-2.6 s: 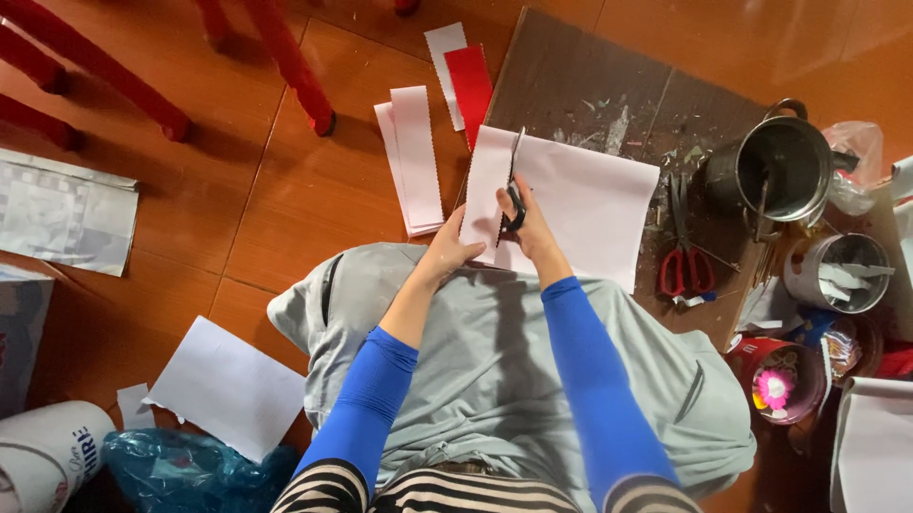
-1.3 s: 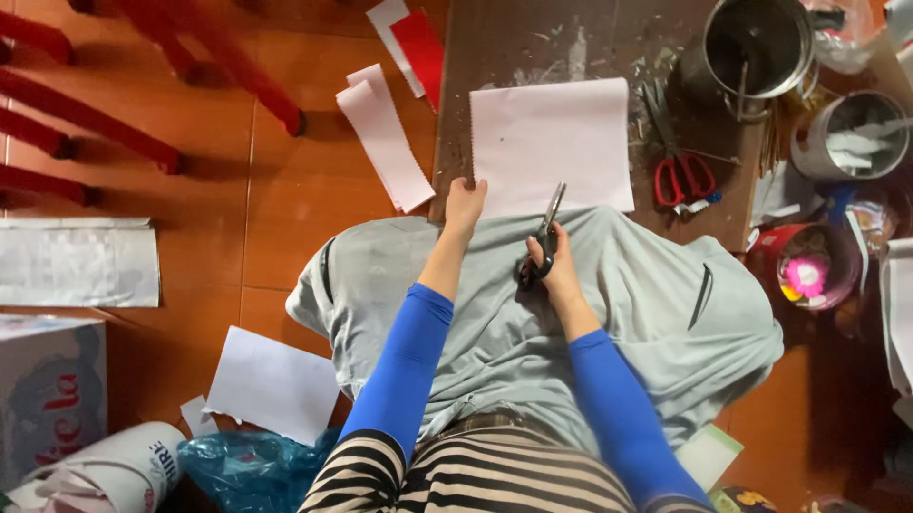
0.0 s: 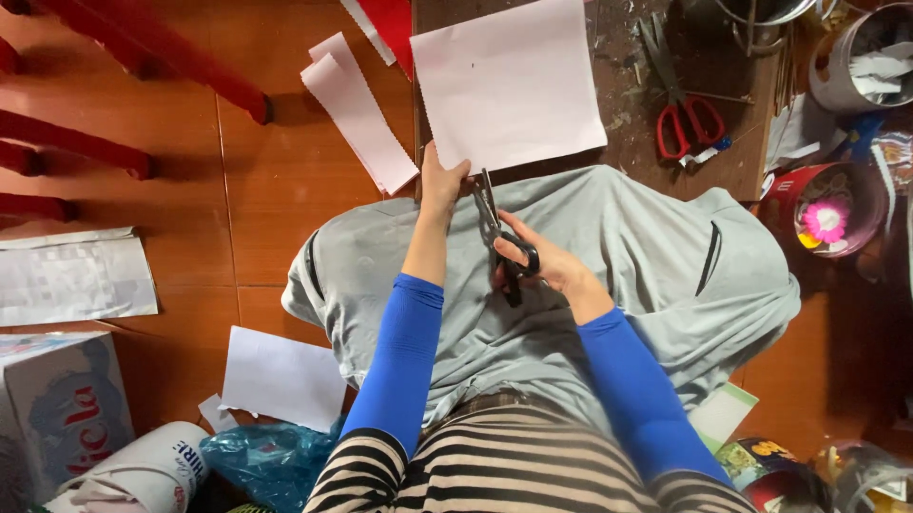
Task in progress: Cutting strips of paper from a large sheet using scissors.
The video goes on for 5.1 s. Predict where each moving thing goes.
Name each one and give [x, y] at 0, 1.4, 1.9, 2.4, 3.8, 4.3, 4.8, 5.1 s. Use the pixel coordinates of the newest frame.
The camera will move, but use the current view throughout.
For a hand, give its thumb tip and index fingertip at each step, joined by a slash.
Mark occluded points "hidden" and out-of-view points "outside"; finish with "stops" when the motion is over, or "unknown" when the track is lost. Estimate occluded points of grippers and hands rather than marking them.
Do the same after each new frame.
black-handled pinking shears: [502, 242] [491, 185] [483, 163] [475, 141] [546, 170] [544, 172] [536, 179] [534, 186]
folded pale pink paper sheet: [508, 86] [517, 104] [511, 99] [507, 101] [520, 98] [520, 98] [480, 87] [458, 88]
pale pink paper strip: hidden hidden hidden [441, 115] [343, 117] stops
left hand: [467, 162]/[450, 137] [464, 169]/[437, 134] [464, 168]/[444, 132] [457, 172]/[436, 129] [462, 149]/[443, 130] [493, 155]/[478, 152] [451, 141]/[452, 136] [436, 140]/[443, 138]
right hand: [496, 242]/[496, 212] [480, 187]/[481, 162] [474, 167]/[479, 142] [455, 144]/[461, 120] [529, 171]/[552, 146] [524, 171]/[552, 151] [521, 182]/[543, 154] [517, 187]/[544, 158]

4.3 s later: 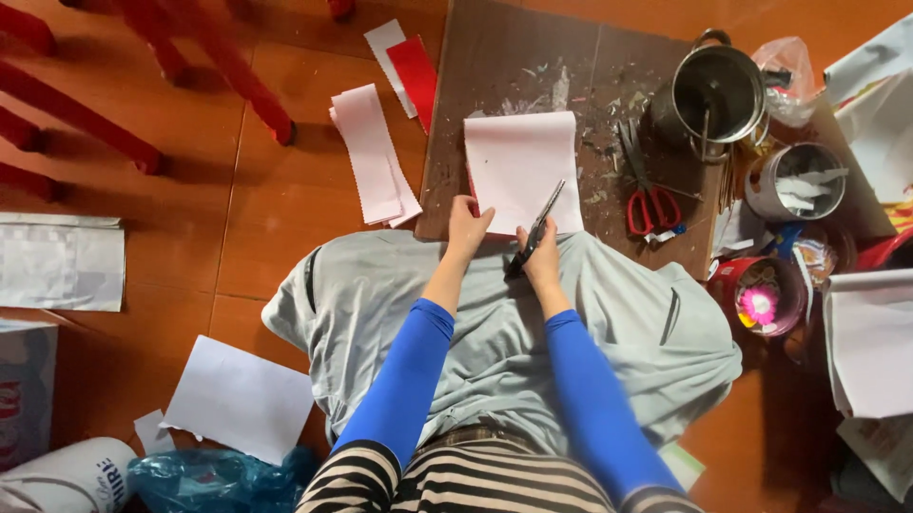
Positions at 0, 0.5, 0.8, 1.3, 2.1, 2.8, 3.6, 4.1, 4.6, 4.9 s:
black-handled pinking shears: [535, 234] [528, 238] [526, 243] [518, 273] [498, 261] [488, 250] [482, 225] [486, 210] [492, 191] [490, 192]
folded pale pink paper sheet: [522, 171] [491, 156] [475, 153] [492, 156] [502, 164] [499, 173] [497, 175] [506, 183] [514, 187] [519, 188]
left hand: [493, 213]/[479, 208] [458, 195]/[460, 191] [449, 190]/[453, 191] [465, 207]/[462, 195] [471, 216]/[465, 194] [468, 215]/[449, 179] [464, 215]/[448, 182] [469, 224]/[457, 191] stops
right hand: [519, 230]/[543, 218] [517, 237]/[536, 218] [512, 241]/[536, 222] [519, 278]/[524, 246] [486, 266]/[495, 235] [478, 253]/[482, 229] [474, 224]/[476, 207] [475, 209]/[482, 192] [476, 188]/[489, 172] [474, 187]/[487, 163]

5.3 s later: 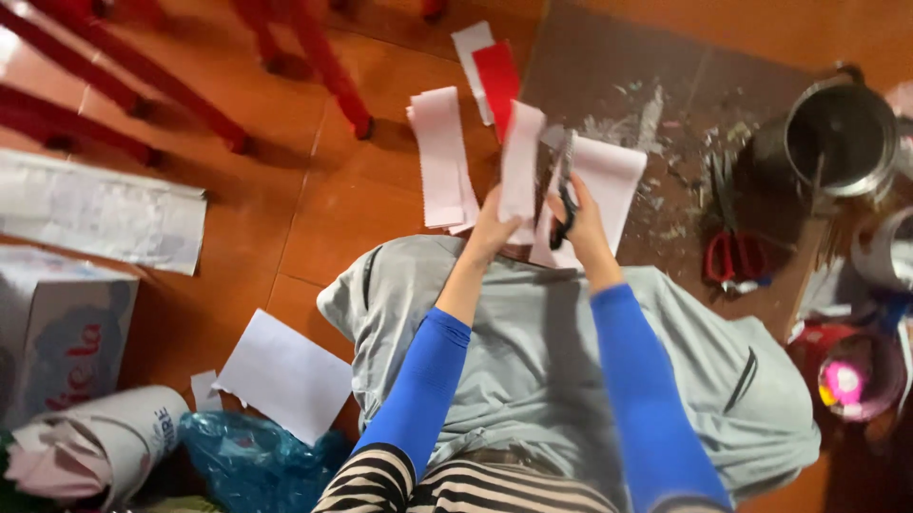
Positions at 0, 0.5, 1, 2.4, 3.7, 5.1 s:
black-handled pinking shears: [562, 192] [611, 248] [601, 254] [600, 272] [553, 287] [571, 231]
folded pale pink paper sheet: [599, 192] [599, 192] [586, 195] [560, 163] [553, 186] [564, 197]
pale pink paper strip: [519, 171] [455, 156] [442, 159] stops
left hand: [522, 217]/[510, 180] [453, 196]/[426, 170] [550, 221]/[535, 226] [541, 218]/[530, 197] [535, 238]/[529, 215] [540, 253]/[539, 230]
right hand: [547, 193]/[557, 173] [596, 245]/[618, 228] [587, 250]/[594, 247] [593, 273]/[599, 251] [539, 290]/[555, 262] [555, 227]/[564, 210]

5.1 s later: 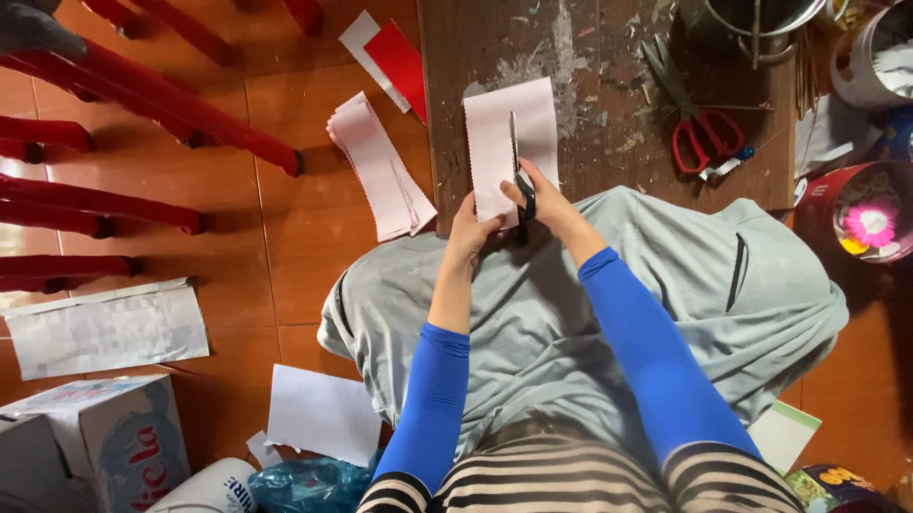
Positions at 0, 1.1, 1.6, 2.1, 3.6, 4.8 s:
black-handled pinking shears: [521, 182] [522, 138] [637, 102] [629, 111] [664, 122] [680, 124]
folded pale pink paper sheet: [512, 145] [543, 119] stops
pale pink paper strip: hidden [477, 133] [389, 151] [386, 147] [394, 169] [303, 244]
left hand: [503, 216]/[495, 192] [496, 198]/[474, 162] [400, 191]/[376, 190] [384, 176]/[345, 180] [376, 205]/[348, 207] [439, 188]/[415, 162]
right hand: [500, 186]/[507, 163] [503, 152]/[515, 114] [614, 154]/[638, 94] [612, 160]/[635, 98] [646, 162]/[675, 98] [587, 163]/[597, 155]

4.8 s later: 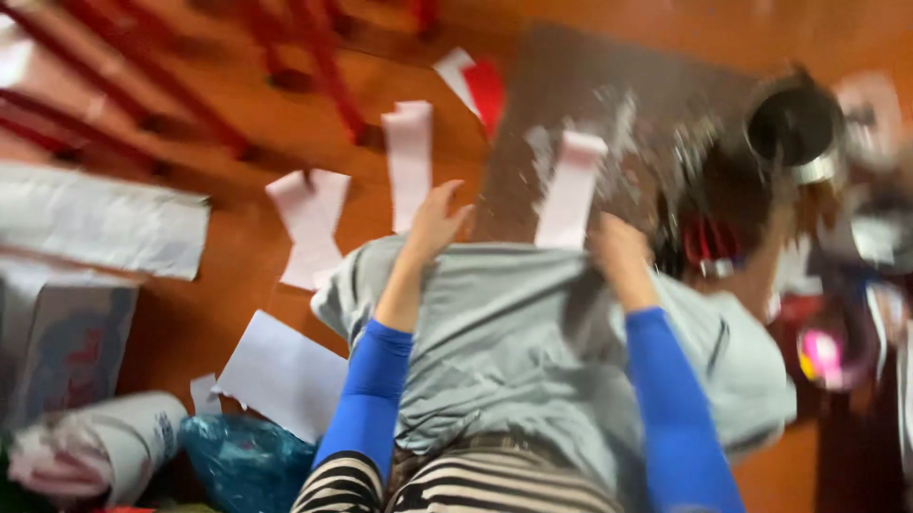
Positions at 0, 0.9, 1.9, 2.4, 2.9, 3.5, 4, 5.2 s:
red-handled scissors: [706, 228] [706, 228] [706, 228] [706, 228] [706, 228] [706, 228] [711, 217] [580, 330]
folded pale pink paper sheet: [569, 190] [563, 203] [561, 194] [551, 192] [556, 200] [525, 221] [494, 248] [498, 260]
left hand: [469, 208]/[456, 180] [540, 288]/[548, 285] [535, 241]/[539, 245] [537, 240]/[536, 241] [534, 233]/[531, 229] [538, 249]/[533, 236] [500, 215]/[502, 195] [506, 249]/[505, 181]
right hand: [593, 236]/[602, 233] [567, 258]/[582, 232] [551, 261]/[567, 236] [556, 256]/[558, 248] [549, 259]/[549, 244] [560, 251]/[552, 253] [718, 234]/[731, 220] [594, 367]/[569, 332]

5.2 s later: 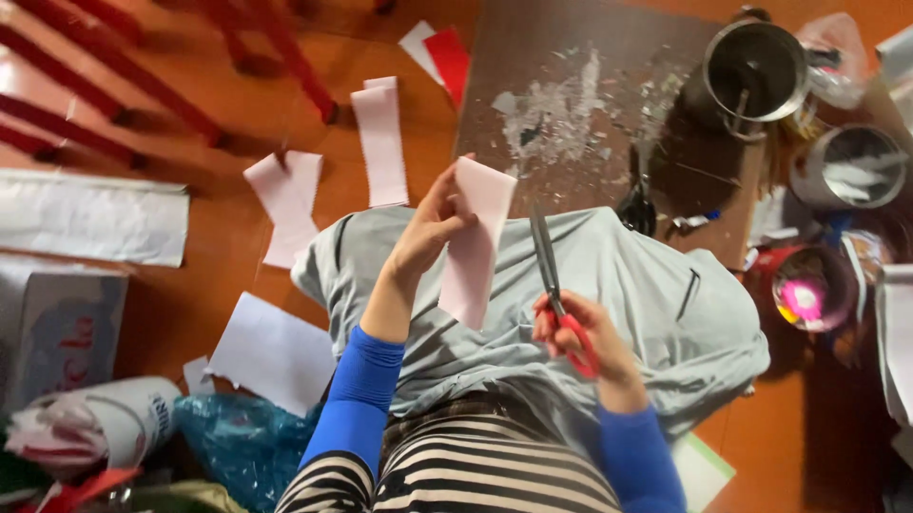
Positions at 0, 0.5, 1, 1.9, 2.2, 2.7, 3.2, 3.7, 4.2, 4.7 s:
red-handled scissors: [558, 306] [566, 303] [555, 295] [495, 283] [500, 307] [548, 270] [547, 268] [633, 178] [675, 190] [675, 190]
folded pale pink paper sheet: [476, 242] [467, 234] [475, 246] [483, 204] [456, 217] [441, 227] [454, 247] [435, 234] [508, 216] [524, 181]
left hand: [469, 223]/[465, 156] [458, 223]/[461, 155] [468, 250]/[501, 199] [465, 188]/[497, 202] [452, 194]/[436, 151] [447, 211]/[415, 143] [461, 253]/[488, 180] [441, 220]/[428, 158] [509, 218]/[502, 175] [486, 215]/[488, 202]
right hand: [557, 333]/[537, 303] [591, 331]/[535, 304] [606, 301]/[531, 301] [508, 272]/[504, 259] [501, 319]/[491, 295] [562, 299]/[526, 274] [589, 271]/[520, 286] [632, 177]/[637, 172] [536, 180]/[533, 178] [722, 146]/[729, 135]

